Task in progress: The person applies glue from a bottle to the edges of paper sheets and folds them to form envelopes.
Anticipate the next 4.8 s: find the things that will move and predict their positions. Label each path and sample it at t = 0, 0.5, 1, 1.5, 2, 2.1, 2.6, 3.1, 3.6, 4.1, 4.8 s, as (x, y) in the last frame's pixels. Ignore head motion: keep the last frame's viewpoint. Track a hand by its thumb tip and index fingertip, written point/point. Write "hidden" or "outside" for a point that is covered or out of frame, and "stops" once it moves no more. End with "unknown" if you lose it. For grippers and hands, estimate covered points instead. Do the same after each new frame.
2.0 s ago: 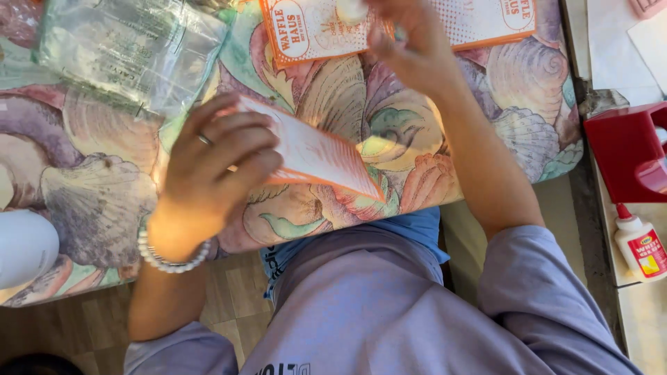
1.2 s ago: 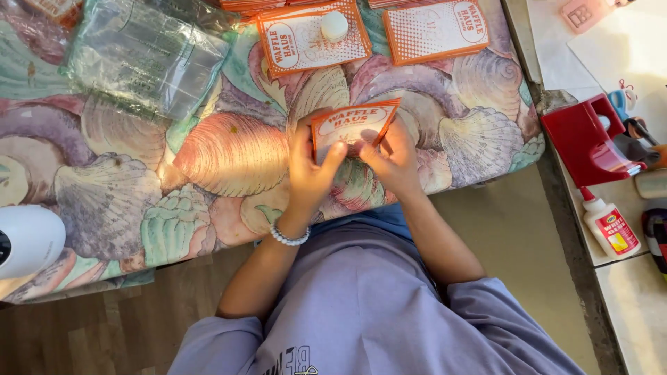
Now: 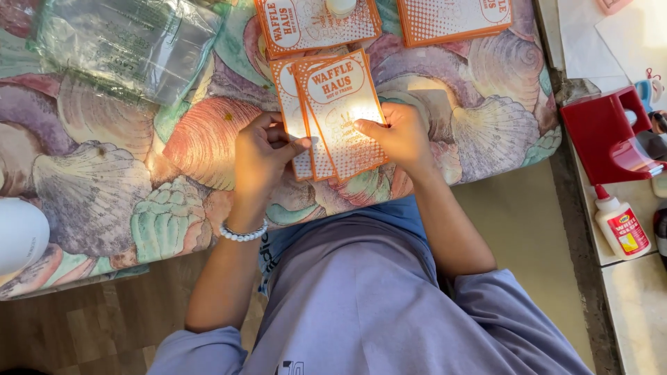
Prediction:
orange and white Waffle Haus paper wrapper: (346, 115) (375, 100) (379, 96) (384, 95) (433, 93) (425, 91) (418, 94) (488, 88) (465, 85) (497, 95) (495, 98)
orange and white Waffle Haus paper wrapper: (292, 117) (293, 121) (283, 120) (272, 120) (251, 111) (248, 112) (242, 121) stops
orange and white Waffle Haus paper wrapper: hidden hidden hidden (326, 116) (331, 115) (327, 114) (327, 110) (320, 111) (304, 113) stops
orange and white Waffle Haus paper wrapper: hidden hidden hidden hidden (392, 110) (381, 111) (378, 108) (388, 106) (371, 110) (366, 98) (366, 98)
orange and white Waffle Haus paper wrapper: hidden hidden hidden hidden hidden hidden hidden (440, 103) (420, 103) (432, 97) (436, 88)
left hand: (310, 141)/(294, 120) (288, 133)/(264, 93) (291, 163)/(294, 116) (285, 164)/(300, 128) (309, 165)/(326, 143) (307, 165)/(324, 143) (353, 169)/(370, 142) (347, 173)/(366, 142) (328, 178)/(352, 145) (403, 175)/(427, 150) (407, 173)/(430, 147)
right hand: (359, 122)/(361, 123) (384, 106)/(390, 99) (388, 106)/(394, 103) (394, 99)/(398, 98) (444, 102)/(447, 107) (436, 102)/(439, 110) (428, 104)/(434, 114) (487, 100)/(491, 100) (467, 100)/(468, 101) (506, 101)/(523, 80) (515, 133)/(528, 133)

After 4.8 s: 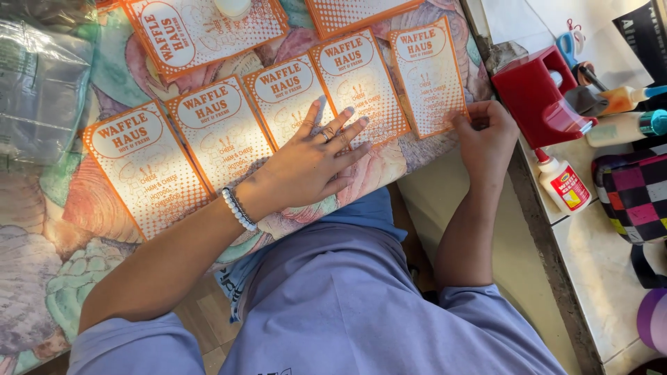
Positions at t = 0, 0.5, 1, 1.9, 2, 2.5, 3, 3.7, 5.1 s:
orange and white Waffle Haus paper wrapper: (429, 78) (417, 82) (424, 103) (413, 106) (413, 104) (407, 111) (403, 109) (408, 107) (405, 104)
orange and white Waffle Haus paper wrapper: (361, 86) (346, 86) stops
white glue bottle with red tip: (563, 183) (563, 183) (563, 183) (563, 183) (563, 183) (564, 184) (519, 178) (441, 168) (458, 161)
left hand: (352, 179)/(370, 147) (354, 170)/(365, 141) (358, 172)/(370, 141) (360, 186)/(375, 151) (358, 187)/(374, 149) (355, 180)/(368, 150) (351, 181)/(367, 149) (357, 197)/(373, 169) (359, 202)/(373, 174)
right hand: (455, 112)/(467, 110) (382, 148)/(382, 141) (431, 136)/(434, 115) (537, 165)/(557, 154) (563, 183)/(592, 172) (558, 198)/(582, 178) unknown

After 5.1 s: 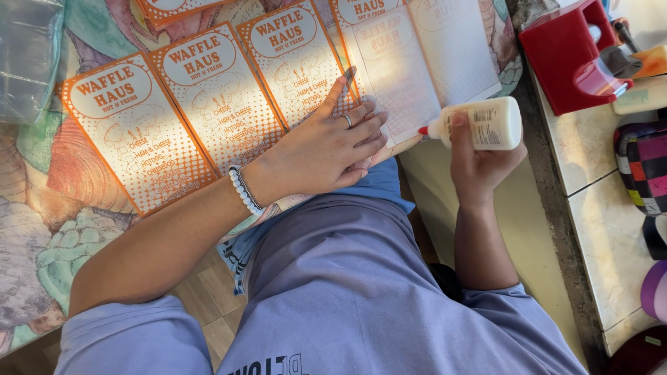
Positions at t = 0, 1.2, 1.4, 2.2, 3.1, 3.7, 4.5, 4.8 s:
orange and white Waffle Haus paper wrapper: (422, 60) (428, 65) (429, 63) (405, 98) (356, 75) stops
white glue bottle with red tip: (477, 125) (484, 121) (504, 116) (509, 127) (395, 148) (411, 139) (403, 143) (456, 99)
left hand: (368, 170)/(383, 141) (368, 170)/(381, 137) (371, 171)/(374, 143) (363, 152)/(381, 125) (346, 145)/(345, 101) (342, 156)/(342, 101) stops
right hand: (452, 115)/(466, 121) (471, 108)/(479, 112) (493, 102)/(499, 109) (499, 121)/(510, 114) (378, 146)/(390, 139) (393, 134)/(404, 129) (392, 136)/(415, 128) (445, 90)/(463, 94)

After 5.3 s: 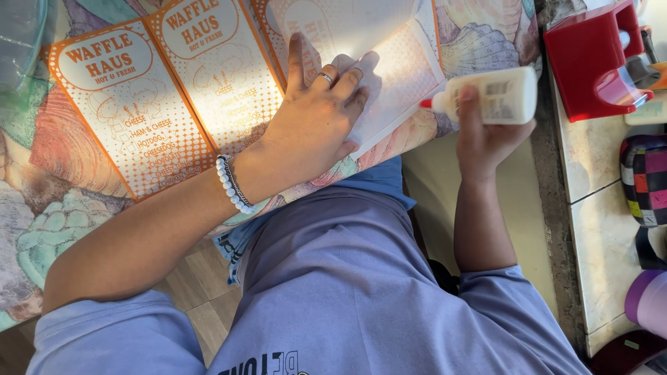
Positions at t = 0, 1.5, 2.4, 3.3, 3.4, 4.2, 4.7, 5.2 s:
orange and white Waffle Haus paper wrapper: (377, 60) (424, 106) (423, 147) (444, 166) (449, 159) (416, 165) (452, 117) (420, 126)
white glue bottle with red tip: (487, 98) (606, 163) (616, 158) stops
left hand: (350, 147)/(362, 87) (361, 147)/(402, 66) (406, 175)/(421, 87) (422, 137)/(419, 132) (413, 133)/(414, 124) (403, 116)/(395, 115) (379, 93)/(368, 92) (382, 91)/(378, 85)
right hand: (472, 83)/(483, 85) (615, 149)/(648, 161) (458, 148)/(522, 108) (485, 135)/(626, 83) (489, 139)/(631, 89) (436, 119)/(436, 114) (489, 144)/(606, 18) (447, 132)/(497, 75)

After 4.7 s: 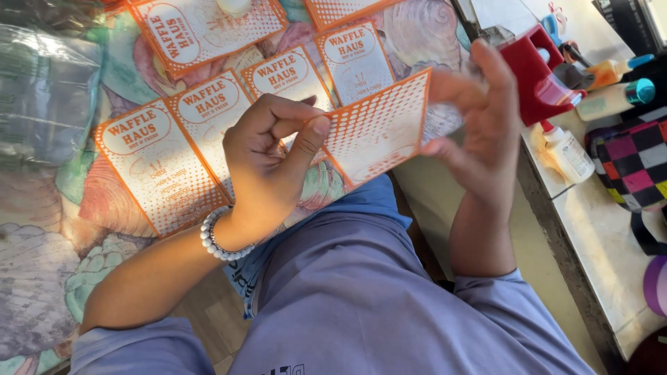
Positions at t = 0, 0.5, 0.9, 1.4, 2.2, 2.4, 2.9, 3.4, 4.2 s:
orange and white Waffle Haus paper wrapper: (377, 130) (366, 142) (382, 126) (388, 136) (383, 163) (385, 162) (390, 161) (447, 92) (447, 72)
left hand: (324, 122)/(317, 123) (330, 122)/(327, 117) (320, 119)/(315, 109) (326, 124)/(321, 120) (366, 208)/(367, 164) (365, 212)/(366, 167) (371, 223)/(367, 175) (376, 159)/(377, 136) (377, 118)/(368, 123)
right hand: (422, 148)/(475, 49) (397, 147)/(420, 98) (447, 106)/(523, 40) (458, 99)/(493, 59) (376, 170)/(370, 143) (412, 148)/(402, 122) (428, 180)/(440, 159) (453, 119)/(469, 85) (410, 120)/(423, 98)

